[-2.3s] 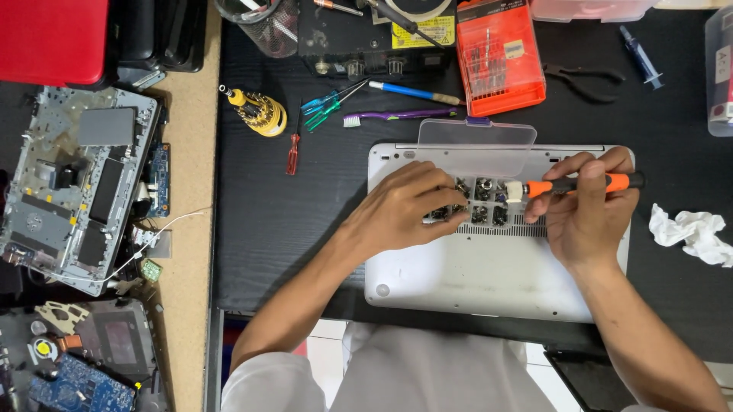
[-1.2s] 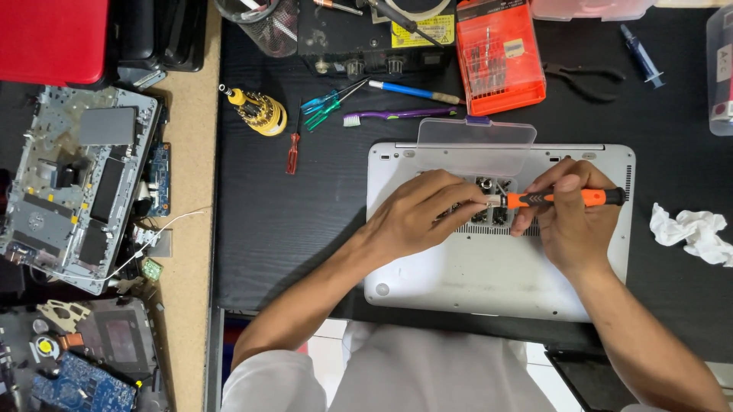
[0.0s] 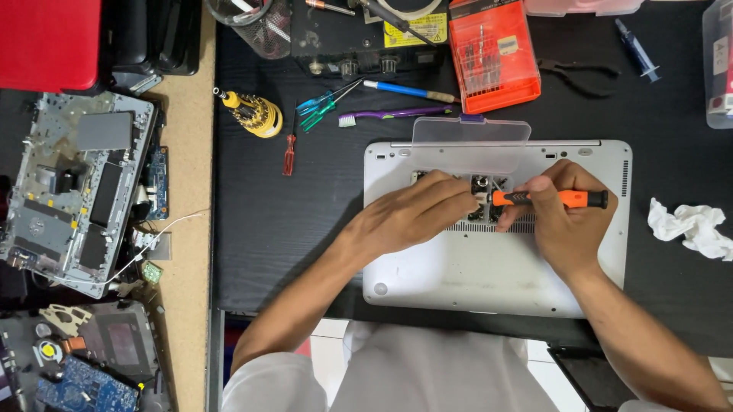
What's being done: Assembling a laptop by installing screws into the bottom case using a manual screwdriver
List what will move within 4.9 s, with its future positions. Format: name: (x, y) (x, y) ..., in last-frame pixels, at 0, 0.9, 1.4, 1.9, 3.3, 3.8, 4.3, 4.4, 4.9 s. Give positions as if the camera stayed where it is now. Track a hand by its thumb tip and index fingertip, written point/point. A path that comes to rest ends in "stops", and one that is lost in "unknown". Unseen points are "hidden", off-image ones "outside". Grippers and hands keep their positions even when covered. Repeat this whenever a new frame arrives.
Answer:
orange and black screwdriver: (542, 199) (555, 211) (552, 219) (549, 223) (542, 213) (544, 238) (504, 307) (500, 317) (470, 355)
left hand: (462, 199)/(471, 202) (457, 207)/(457, 199) (459, 204)/(462, 195) (458, 200)/(464, 193) (461, 198)/(463, 190) (448, 235)/(450, 211) (446, 306)/(447, 293) (447, 310)/(449, 293) (449, 309)/(451, 284)
right hand: (536, 172)/(556, 212) (561, 204)/(573, 211) (549, 214)/(572, 220) (540, 217)/(564, 220) (513, 215)/(556, 206) (520, 245)/(558, 230) (487, 313)/(502, 298) (477, 317)/(494, 302) (459, 347)/(466, 344)

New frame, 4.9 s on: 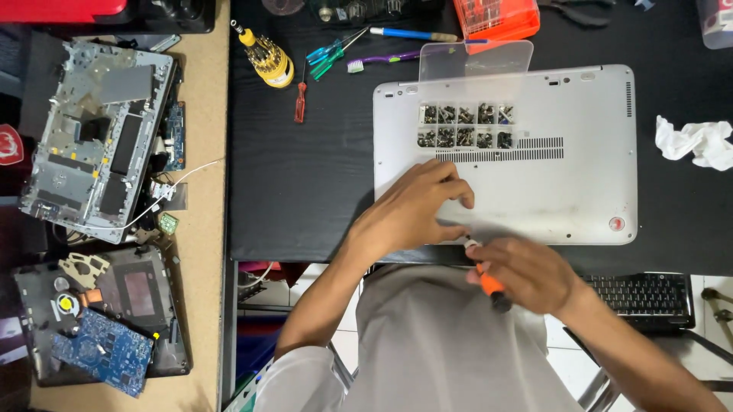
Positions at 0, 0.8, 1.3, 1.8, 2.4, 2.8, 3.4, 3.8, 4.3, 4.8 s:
orange and black screwdriver: (487, 278) (481, 273) (469, 258) (471, 255) (469, 252) stops
right hand: (475, 273)/(482, 266) (496, 287)/(477, 271) (483, 286)/(471, 273) (488, 286)/(474, 269) (483, 273)/(474, 262) (478, 265)/(479, 266) (462, 265)/(478, 264) (477, 270)/(473, 257) (471, 264)/(482, 264) (485, 272)/(470, 257)

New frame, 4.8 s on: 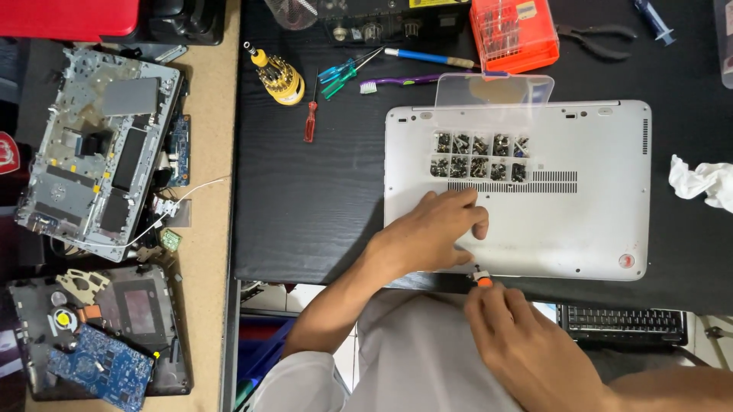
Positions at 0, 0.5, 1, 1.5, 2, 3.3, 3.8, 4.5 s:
orange and black screwdriver: (484, 283) (486, 281) (486, 286) (503, 292) (571, 200) (615, 143) (609, 173) (540, 176)
left hand: (465, 257)/(474, 240) (467, 258)/(473, 237) (465, 257)/(474, 237) (470, 254)/(478, 230) (509, 211)/(524, 170) (489, 168)/(484, 189) (495, 179)/(499, 177) (466, 133)/(476, 140)
right hand: (501, 308)/(486, 292) (510, 309)/(492, 288) (491, 303)/(494, 311) (530, 319)/(499, 288) (556, 204)/(578, 188) (596, 146)/(626, 137) (589, 183)/(617, 168) (522, 181)/(551, 185)

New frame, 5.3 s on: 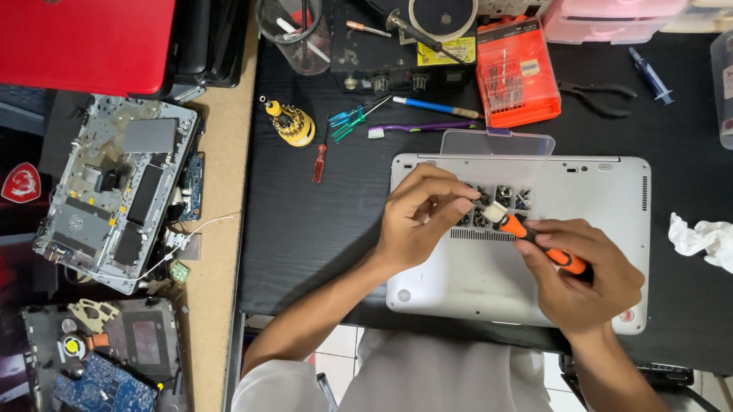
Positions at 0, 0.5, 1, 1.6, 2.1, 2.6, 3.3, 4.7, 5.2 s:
orange and black screwdriver: (535, 238) (553, 259) (556, 267) (497, 290) (448, 334) (430, 325) (403, 321) (413, 312) (408, 301)
silver laptop: (518, 241) (516, 240) (532, 230) (545, 214) (536, 212) stops
clear plastic screw organizer box: (488, 201) (484, 201) (498, 191) (511, 176) stops
left hand: (466, 204)/(473, 194) (436, 172)/(437, 163) (432, 153)/(431, 154) (459, 187)/(460, 184) (410, 269)/(402, 245) (411, 273)/(397, 250) (405, 275)/(396, 253) stops
right hand: (517, 240)/(543, 240) (542, 266)/(565, 258) (549, 267)/(567, 267) (497, 300)/(505, 283) (442, 332)/(444, 320) (427, 327)/(429, 314) (412, 330)/(399, 312) (412, 325)/(408, 318) (399, 323)/(400, 320)

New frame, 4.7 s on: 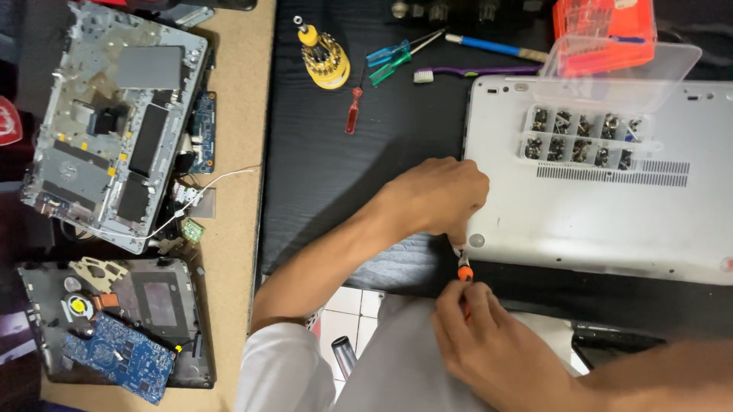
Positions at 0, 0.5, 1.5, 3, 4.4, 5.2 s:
orange and black screwdriver: (466, 286) (461, 274) (461, 270) (467, 257) (464, 269) (467, 272)
right hand: (467, 300)/(460, 292) (452, 298)/(450, 294) (465, 283)/(456, 290) (455, 283)/(454, 277) (468, 281)/(454, 315) (490, 311)/(477, 278)

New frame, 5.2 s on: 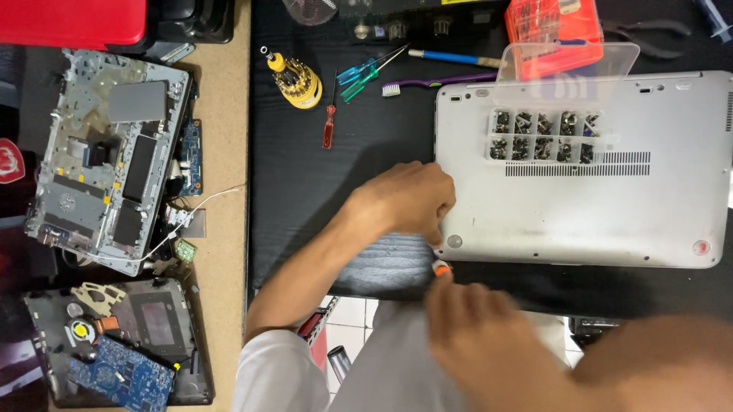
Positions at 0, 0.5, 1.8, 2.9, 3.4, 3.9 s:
orange and black screwdriver: (443, 272) hidden (710, 109) (646, 124) (630, 142) (622, 157)
silver laptop: (581, 173) (577, 172) (533, 207) stops
clear plastic screw organizer box: (546, 132) (542, 133) (503, 169) stops
left hand: (429, 245)/(422, 223) (453, 139)/(446, 117) (463, 210)/(456, 152) (496, 227)/(499, 178) (503, 219)/(488, 181) (505, 214)/(488, 181)

